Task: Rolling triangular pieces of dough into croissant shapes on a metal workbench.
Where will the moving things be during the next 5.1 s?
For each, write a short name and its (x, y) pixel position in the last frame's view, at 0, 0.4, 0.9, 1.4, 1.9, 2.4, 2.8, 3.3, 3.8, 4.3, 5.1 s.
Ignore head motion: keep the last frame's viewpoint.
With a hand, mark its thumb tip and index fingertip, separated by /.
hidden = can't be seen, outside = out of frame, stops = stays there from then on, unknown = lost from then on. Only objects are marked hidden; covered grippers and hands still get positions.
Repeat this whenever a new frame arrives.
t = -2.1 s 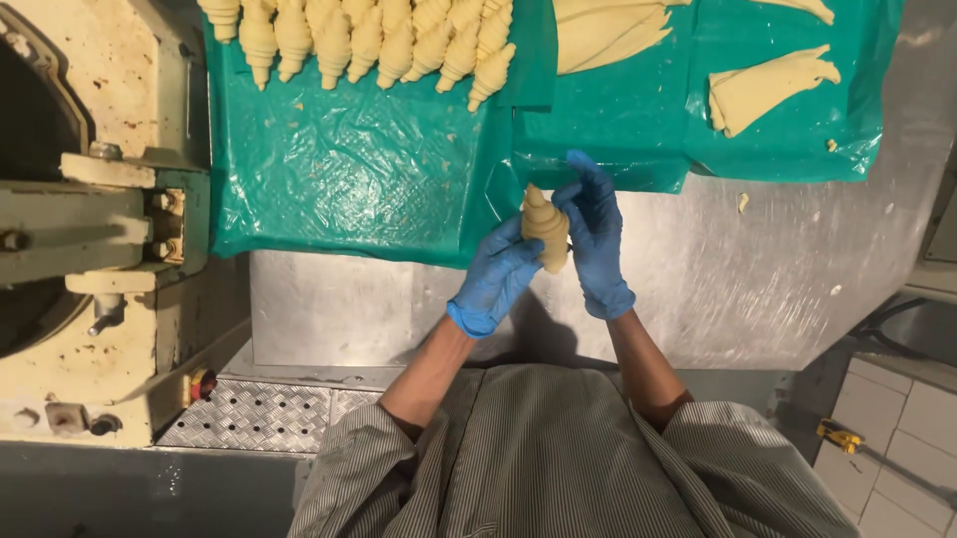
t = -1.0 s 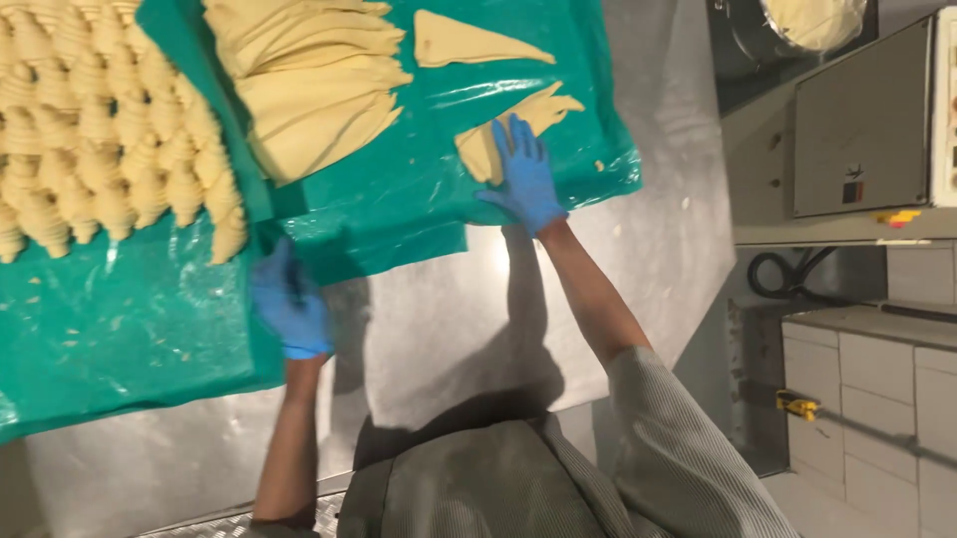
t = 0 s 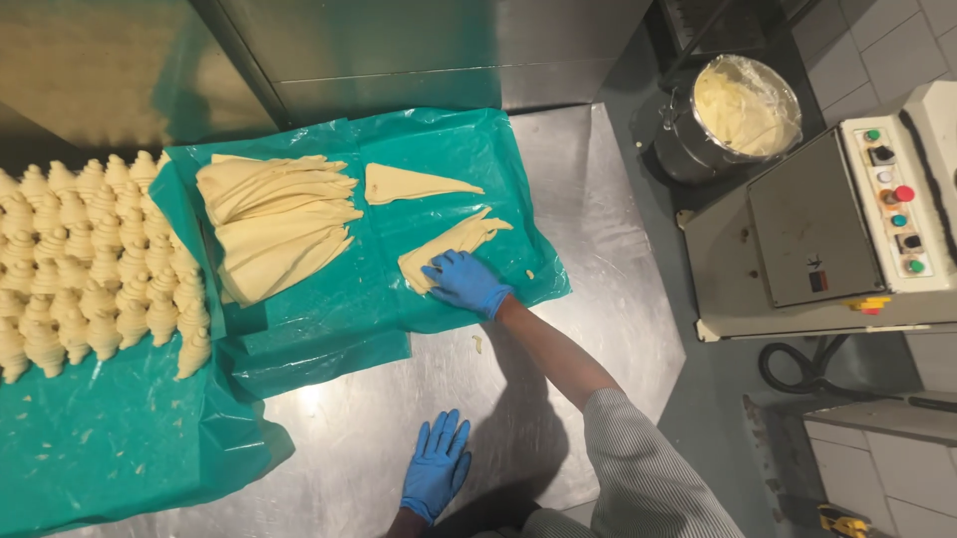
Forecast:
croissant dough piece: (446, 250) (446, 250) (448, 254) (474, 175) (452, 454) (435, 481) (416, 483) (397, 485) (398, 480) (394, 456) (399, 441)
left hand: (468, 454)/(464, 422) (509, 451)/(494, 401) (486, 451)/(488, 414) (374, 488)/(370, 477) (420, 464)/(443, 448) (428, 484)/(430, 464) (410, 492)/(416, 470) outside/(411, 527) outside/(422, 498) outside/(424, 498) outside/(435, 501)
right hand: (433, 295)/(425, 271) (426, 295)/(421, 265) (428, 279)/(426, 267) (493, 164)/(489, 164) (451, 511)/(440, 495) (447, 462)/(420, 474) (404, 450)/(387, 446) (385, 450)/(374, 450) (386, 441)/(376, 442) (368, 361)/(362, 369) (363, 300)/(357, 309)

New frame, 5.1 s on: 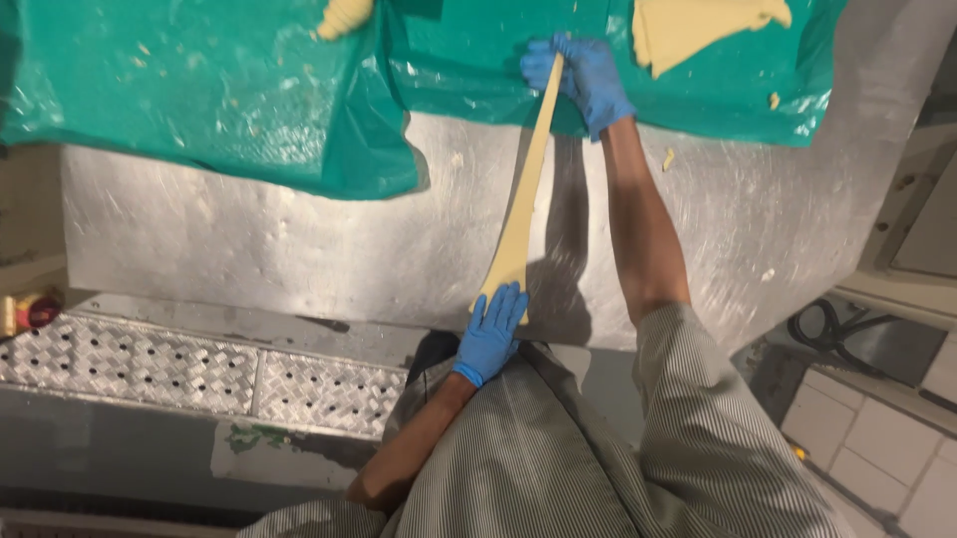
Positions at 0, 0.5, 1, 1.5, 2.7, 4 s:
croissant dough piece: (517, 224) (516, 251) (513, 242) (513, 235) (510, 231) (503, 251)
left hand: (517, 347)/(521, 296) (489, 363)/(483, 305) (492, 353)/(500, 298) (495, 345)/(499, 288) (508, 337)/(503, 273) (488, 294)/(501, 281)
right hand: (556, 35)/(537, 48) (542, 257)/(554, 216) (497, 342)/(512, 298) (508, 333)/(513, 289) (496, 315)/(509, 273) (507, 300)/(509, 286)

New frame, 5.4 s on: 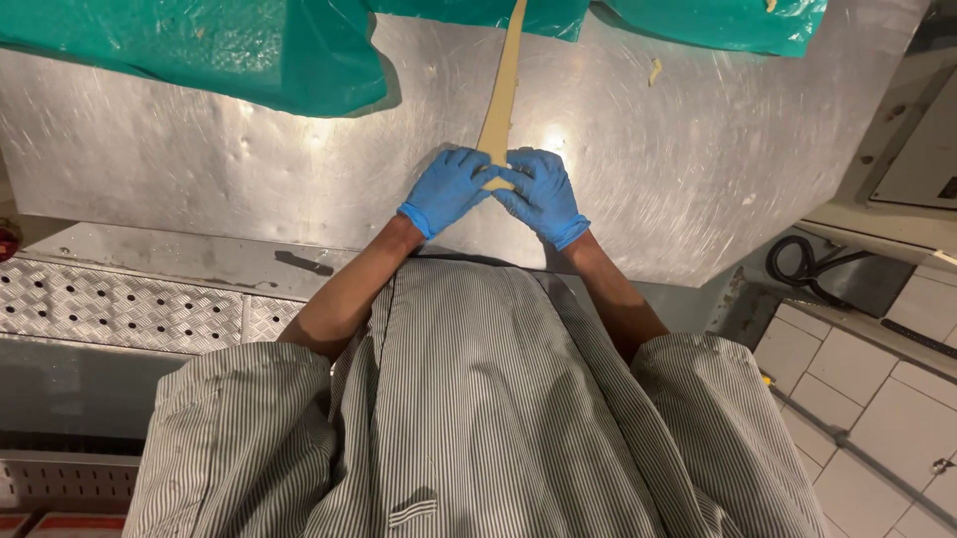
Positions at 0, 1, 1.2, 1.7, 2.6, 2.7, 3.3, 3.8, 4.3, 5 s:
croissant dough piece: (495, 149) (540, 162) (546, 172) (553, 198) (563, 197) (566, 194) (571, 197) (570, 192) (573, 184) (572, 181)
left hand: (486, 194)/(494, 169) (514, 163)/(525, 147) (532, 192)/(541, 160) (540, 208)/(554, 175) (548, 211)/(562, 175) (547, 208)/(560, 173) (548, 213)/(565, 179) (547, 209)/(565, 175) (554, 206)/(573, 169) (557, 203)/(570, 164)
right hand: (496, 197)/(498, 168) (543, 177)/(551, 154) (548, 191)/(558, 179) (570, 215)/(588, 202) (576, 218)/(597, 207) (579, 216)/(599, 208) (581, 219)/(603, 210) (589, 221)/(610, 211) (588, 210)/(616, 207) (596, 201)/(614, 196)

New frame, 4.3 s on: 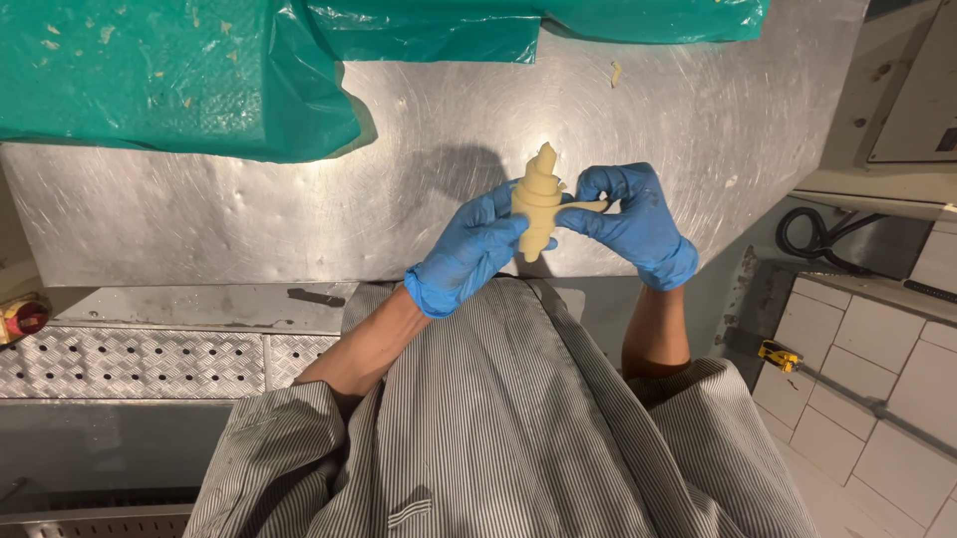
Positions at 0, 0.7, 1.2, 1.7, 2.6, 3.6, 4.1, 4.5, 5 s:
croissant dough piece: (538, 200) (536, 199) (531, 195) (471, 167) outside outside stops
left hand: (524, 223)/(540, 185) (527, 220)/(536, 180) (531, 214)/(533, 168) (463, 188)/(457, 146) outside (433, 169)/(439, 138) (506, 201)/(500, 149) (542, 168)/(548, 148) (537, 97)/(523, 45)
right hand: (559, 222)/(586, 215) (565, 213)/(581, 206) (556, 199)/(568, 199) (486, 147)/(497, 131) (433, 86)/(467, 66) outside outside outside outside

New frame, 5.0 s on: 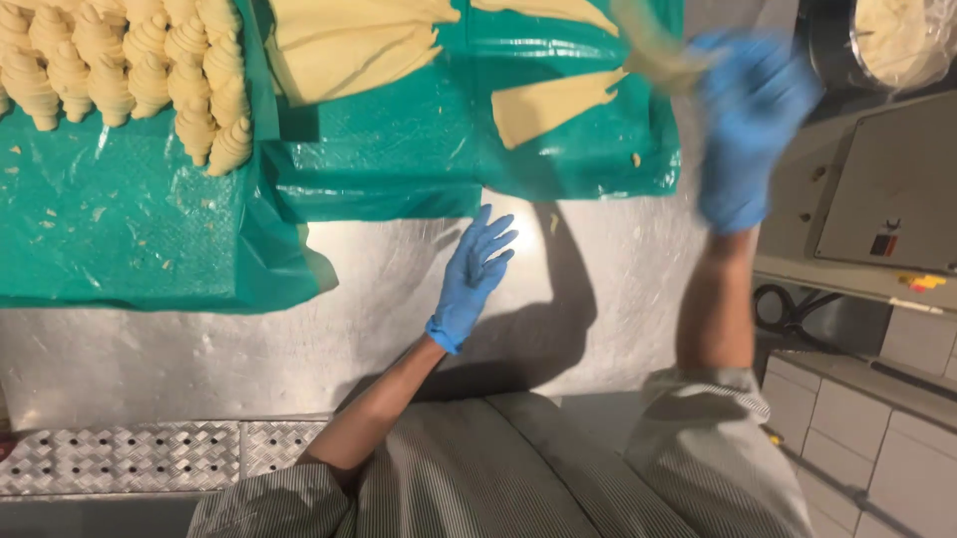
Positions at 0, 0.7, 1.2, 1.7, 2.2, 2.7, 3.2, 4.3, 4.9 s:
croissant dough piece: (655, 48) (446, 348) (418, 348) (425, 337) (428, 309) (423, 296) (419, 328) (442, 324) (443, 324)
left hand: (507, 262)/(493, 213) (419, 358)/(436, 342) (446, 416)/(436, 382) (449, 403)/(443, 364) (449, 404)/(446, 366) (447, 400)/(441, 363) (409, 428)/(409, 389) (429, 424)/(435, 382) (432, 425)/(436, 378)
right hand: (704, 70)/(707, 74) (461, 318)/(437, 316) (418, 321)/(412, 312) (427, 266)/(419, 266) (437, 164)/(429, 169) (435, 113)/(430, 121) (445, 313)/(465, 271) (438, 425)/(444, 382) (435, 424)/(441, 381)

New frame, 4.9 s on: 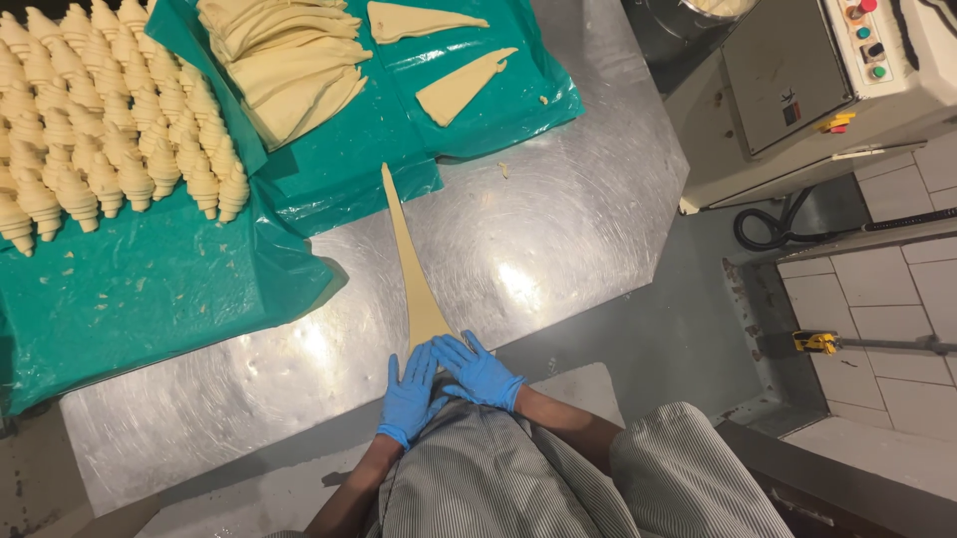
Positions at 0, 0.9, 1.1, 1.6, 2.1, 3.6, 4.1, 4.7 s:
left hand: (445, 400)/(432, 353) (442, 393)/(425, 346) (443, 390)/(423, 343) (420, 367)/(424, 346) (421, 365)/(425, 348) (425, 350)/(424, 330) (425, 342)/(423, 318) (418, 312)/(410, 290)
right hand: (444, 392)/(434, 347) (439, 386)/(428, 344) (441, 371)/(430, 344) (437, 358)/(430, 343) (439, 361)/(434, 346) (434, 346)/(426, 330) (431, 341)/(425, 320) (422, 313)/(422, 259)

